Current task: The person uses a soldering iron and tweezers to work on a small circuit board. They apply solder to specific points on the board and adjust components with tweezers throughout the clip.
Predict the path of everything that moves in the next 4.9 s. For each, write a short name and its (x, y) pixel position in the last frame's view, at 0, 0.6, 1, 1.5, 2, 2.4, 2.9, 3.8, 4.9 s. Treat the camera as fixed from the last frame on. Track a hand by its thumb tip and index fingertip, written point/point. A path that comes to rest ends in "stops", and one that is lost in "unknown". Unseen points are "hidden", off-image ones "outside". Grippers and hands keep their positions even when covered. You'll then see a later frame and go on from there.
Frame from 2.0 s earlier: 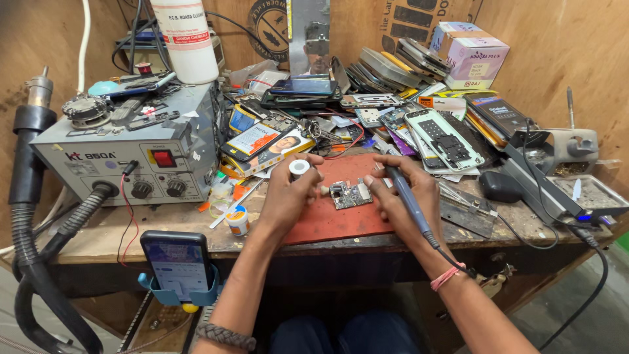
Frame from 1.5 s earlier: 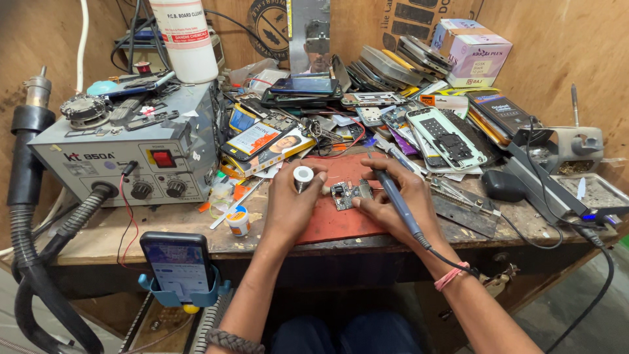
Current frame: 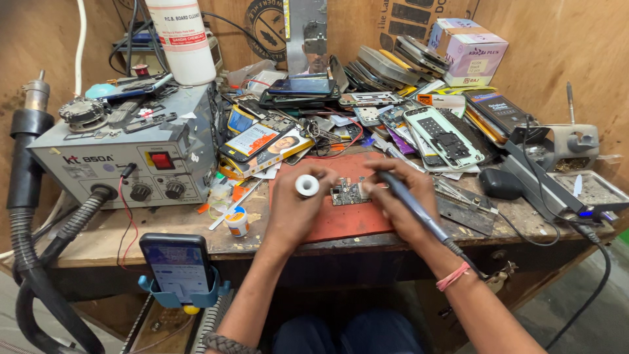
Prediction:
blue-grey soldering iron: (410, 204) (440, 188) (430, 191) (427, 184) (443, 178) (442, 181) (446, 185) (445, 192) (445, 194)
small white solder wire spool: (307, 185) (301, 187) (304, 187) (317, 194) (317, 195) (312, 195) (317, 196) stops
left hand: (335, 177)/(334, 177) (325, 177)/(320, 175) (323, 179)/(318, 180) (338, 185)/(331, 182) (337, 188)/(328, 186) (336, 187)/(325, 189) (342, 194)/(334, 191) (344, 198)/(339, 191) (342, 189)/(329, 189)
right hand: (365, 187)/(365, 166) (402, 161)/(381, 158) (392, 166)/(392, 160) (380, 178)/(382, 161) (395, 172)/(394, 177) (382, 184)/(384, 171) (382, 184)/(389, 189) (379, 191)/(390, 194) (384, 186)/(389, 188)

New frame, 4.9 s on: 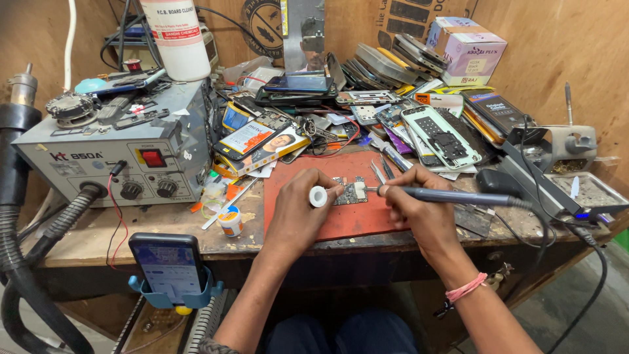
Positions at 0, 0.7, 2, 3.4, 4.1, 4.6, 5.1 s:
left hand: (341, 189)/(328, 189) (343, 197)/(333, 196) (346, 200)/(334, 197) (346, 200)/(335, 197) (346, 200)/(334, 197) (337, 183)/(324, 187) (330, 178)/(317, 186)

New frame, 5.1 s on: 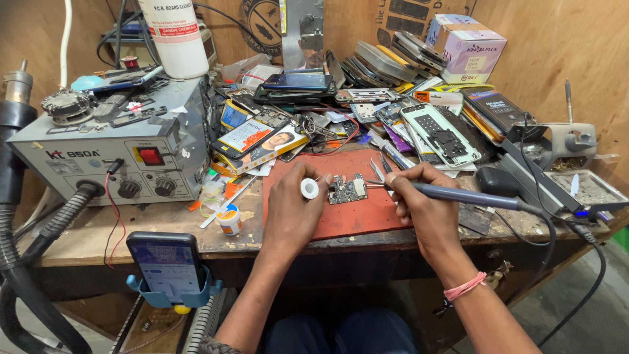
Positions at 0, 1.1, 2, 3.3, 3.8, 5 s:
blue-grey soldering iron: (454, 195) outside outside (616, 183) (622, 180) (615, 197)
right hand: (390, 175)/(393, 181) (615, 173)/(611, 181) (605, 158)/(588, 179) (568, 178)/(571, 167) (574, 163)/(584, 170) (574, 187)/(584, 181)

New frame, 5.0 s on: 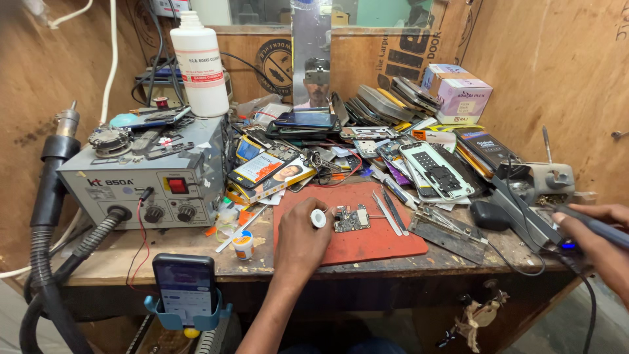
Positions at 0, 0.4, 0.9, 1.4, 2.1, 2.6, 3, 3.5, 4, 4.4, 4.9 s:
blue-grey soldering iron: (599, 228) (608, 227) (535, 247) (423, 226) (425, 225) (428, 225) (425, 223) (407, 220) stops
small white solder wire spool: (317, 217) (319, 217) (315, 217) (316, 217) (306, 213) (302, 215) (305, 217) stops
left hand: (335, 210)/(324, 214) (335, 211)/(325, 215) (333, 210)/(324, 216) (332, 207)/(324, 213) (325, 200)/(319, 208) (324, 209)/(319, 205) stops
right hand: (561, 219)/(571, 214) (584, 219)/(586, 225) (482, 211)/(474, 205) (384, 205)/(381, 189) (387, 209)/(373, 197) (384, 208)/(370, 208) (376, 210)/(372, 204) (358, 212)/(363, 211) stops

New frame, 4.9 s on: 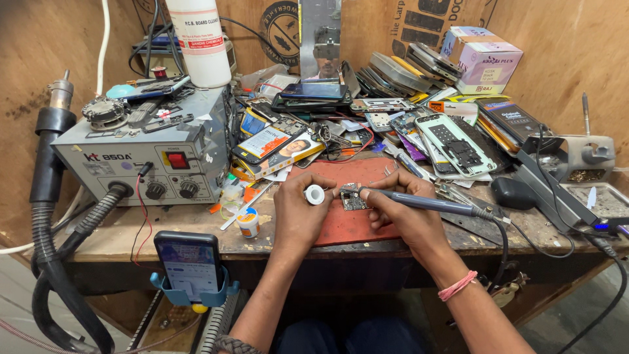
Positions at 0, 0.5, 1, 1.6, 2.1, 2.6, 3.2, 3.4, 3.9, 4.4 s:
blue-grey soldering iron: (418, 202) (418, 202) (419, 200) (419, 200) (419, 200) (420, 200) (419, 202) (412, 204) (408, 205) (434, 197)
small white solder wire spool: (314, 194) (315, 194) (315, 194) (316, 194) (317, 194) (318, 195) (317, 197) (321, 200) (328, 200) (316, 193)
left hand: (334, 189)/(331, 185) (336, 190)/(331, 186) (336, 190)/(331, 185) (336, 191)/(331, 186) (337, 191)/(333, 186) (334, 192)/(332, 184) (345, 193)/(344, 184) (353, 198)/(345, 188) (356, 195)/(354, 192) (335, 186)/(328, 187)
right hand: (365, 191)/(371, 193) (366, 191)/(371, 192) (367, 190)/(373, 194) (366, 190)/(372, 194) (368, 189)/(374, 194) (369, 188)/(375, 193) (368, 184)/(365, 171) (359, 198)/(360, 175) (363, 192)/(362, 175) (402, 169)/(377, 165)

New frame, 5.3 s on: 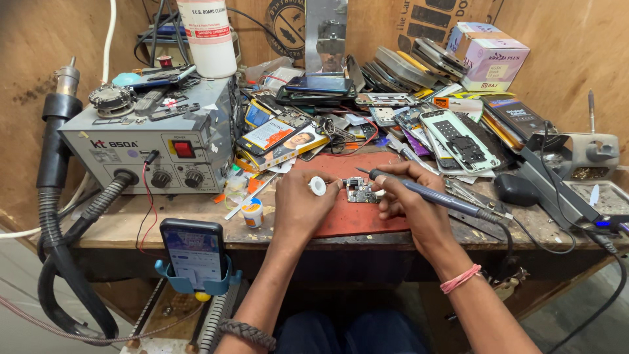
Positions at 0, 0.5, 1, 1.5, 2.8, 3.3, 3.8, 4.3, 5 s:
right hand: (383, 179)/(379, 172) (375, 183)/(378, 184) (374, 182)/(378, 187) stops

